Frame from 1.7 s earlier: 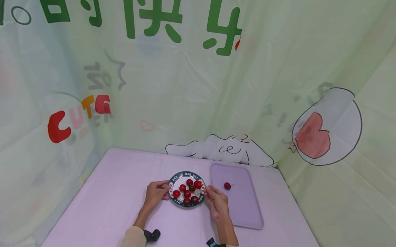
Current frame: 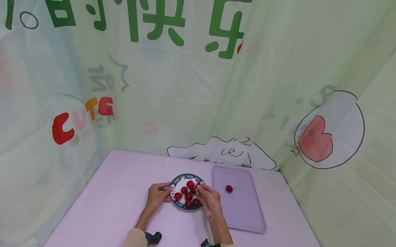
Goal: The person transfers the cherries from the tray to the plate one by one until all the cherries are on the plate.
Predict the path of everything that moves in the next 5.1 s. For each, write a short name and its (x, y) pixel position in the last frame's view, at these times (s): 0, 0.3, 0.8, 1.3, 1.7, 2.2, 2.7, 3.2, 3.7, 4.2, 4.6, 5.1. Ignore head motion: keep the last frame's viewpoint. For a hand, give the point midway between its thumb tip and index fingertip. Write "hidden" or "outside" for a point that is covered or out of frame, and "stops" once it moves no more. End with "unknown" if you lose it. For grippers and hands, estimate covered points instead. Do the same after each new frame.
red cherry with stem: (191, 185) (188, 184) (186, 185) (184, 185) (183, 185) (181, 187) (180, 187) stops
right hand: (208, 184) (206, 184) (204, 184) (201, 184) (200, 184) (198, 184) (196, 184) (194, 187) (193, 188) (193, 189) (194, 189) (200, 187)

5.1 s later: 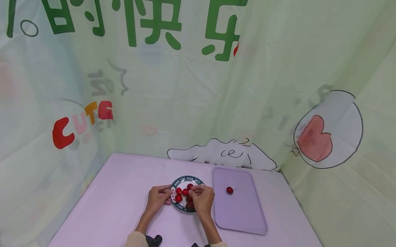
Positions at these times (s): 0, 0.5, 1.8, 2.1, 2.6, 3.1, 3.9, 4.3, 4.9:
right hand: (200, 188) (210, 187) (235, 186) (240, 187) (244, 187) (246, 187) (246, 188) stops

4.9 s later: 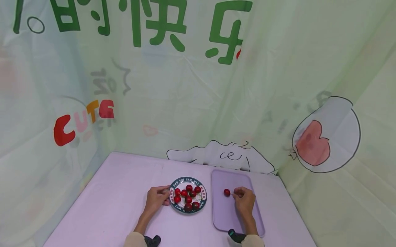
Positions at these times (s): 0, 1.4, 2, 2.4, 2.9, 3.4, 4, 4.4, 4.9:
red cherry with stem: (226, 193) (228, 188) (228, 188) (227, 186) (224, 186) (220, 185) (215, 182) (211, 182) (206, 182)
right hand: (243, 192) (247, 189) (247, 189) (246, 188) (243, 188) (238, 186) (233, 183) (229, 182) (223, 182)

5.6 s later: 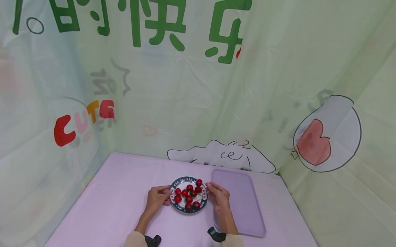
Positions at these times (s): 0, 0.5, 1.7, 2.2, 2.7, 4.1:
red cherry with stem: (199, 183) (193, 182) (186, 184) stops
right hand: (217, 182) (211, 181) (203, 181) (202, 182) (200, 183) (212, 177)

